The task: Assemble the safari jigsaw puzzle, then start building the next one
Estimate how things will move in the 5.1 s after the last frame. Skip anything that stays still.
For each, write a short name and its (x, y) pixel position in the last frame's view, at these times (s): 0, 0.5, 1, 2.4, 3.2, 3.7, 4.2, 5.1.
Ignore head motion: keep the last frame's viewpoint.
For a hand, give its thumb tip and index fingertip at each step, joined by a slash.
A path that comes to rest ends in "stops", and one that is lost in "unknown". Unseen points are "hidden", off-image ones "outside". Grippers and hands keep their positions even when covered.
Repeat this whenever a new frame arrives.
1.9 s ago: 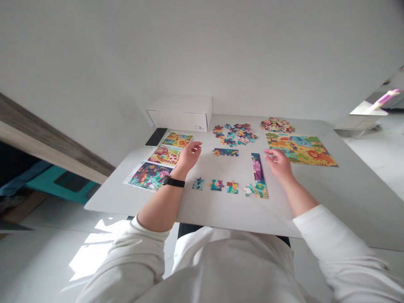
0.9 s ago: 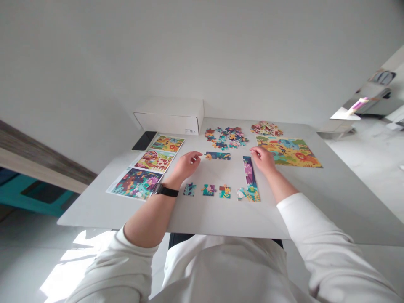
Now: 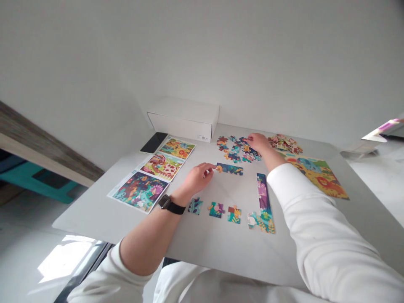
dark blue puzzle piece: hidden (241, 136) (247, 135) (269, 180) (243, 194) (245, 195) (251, 188) (247, 191)
left hand: (212, 171)/(217, 169) (212, 172)/(217, 170) (214, 172)/(218, 170) (235, 185)/(235, 180) (242, 196)/(236, 191) (246, 198)/(237, 194) (238, 185)/(234, 182) (244, 198)/(238, 192)
right hand: (246, 141)/(247, 139) (239, 142)/(238, 137) (245, 132)/(248, 130) (271, 183)/(273, 180) (254, 196)/(252, 190) (250, 199)/(251, 201) (257, 193)/(256, 196) (254, 199)/(253, 201)

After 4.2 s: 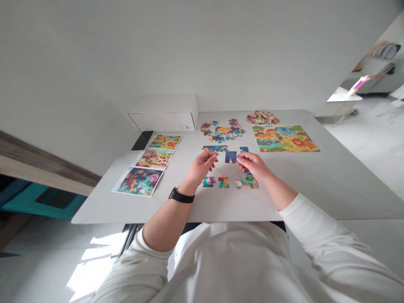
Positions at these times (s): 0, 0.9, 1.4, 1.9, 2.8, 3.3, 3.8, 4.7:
dark blue puzzle piece: (231, 157) (228, 160) (227, 160) (231, 158) (226, 161) (189, 138) (192, 151) (194, 151)
left hand: (219, 156)/(217, 156) (226, 165)/(222, 163) (225, 166)/(221, 164) (206, 151)/(206, 150) (221, 169)/(223, 157) (188, 145)/(190, 138) (191, 155)/(193, 149) (191, 156)/(194, 146)
right hand: (235, 159)/(237, 163) (233, 163)/(235, 167) (233, 162)/(235, 165) (235, 160)/(238, 163) (233, 162)/(234, 165) (238, 156)/(237, 160) (250, 145)/(248, 150) (254, 143)/(254, 147)

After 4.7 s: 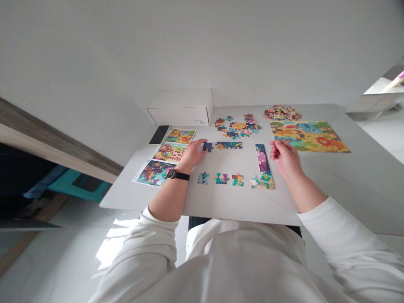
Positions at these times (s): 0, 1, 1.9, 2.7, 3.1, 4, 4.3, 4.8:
left hand: (204, 151)/(208, 142) (205, 151)/(207, 142) (210, 149)/(215, 145) (222, 156)/(225, 150) (219, 154)/(223, 148) (213, 150)/(219, 146) stops
right hand: (274, 140)/(273, 144) (270, 143)/(269, 147) (276, 136)/(275, 140) (250, 152)/(239, 151) (251, 151)/(240, 151) (256, 124)/(257, 121) (252, 126)/(252, 124) (253, 127)/(249, 122)

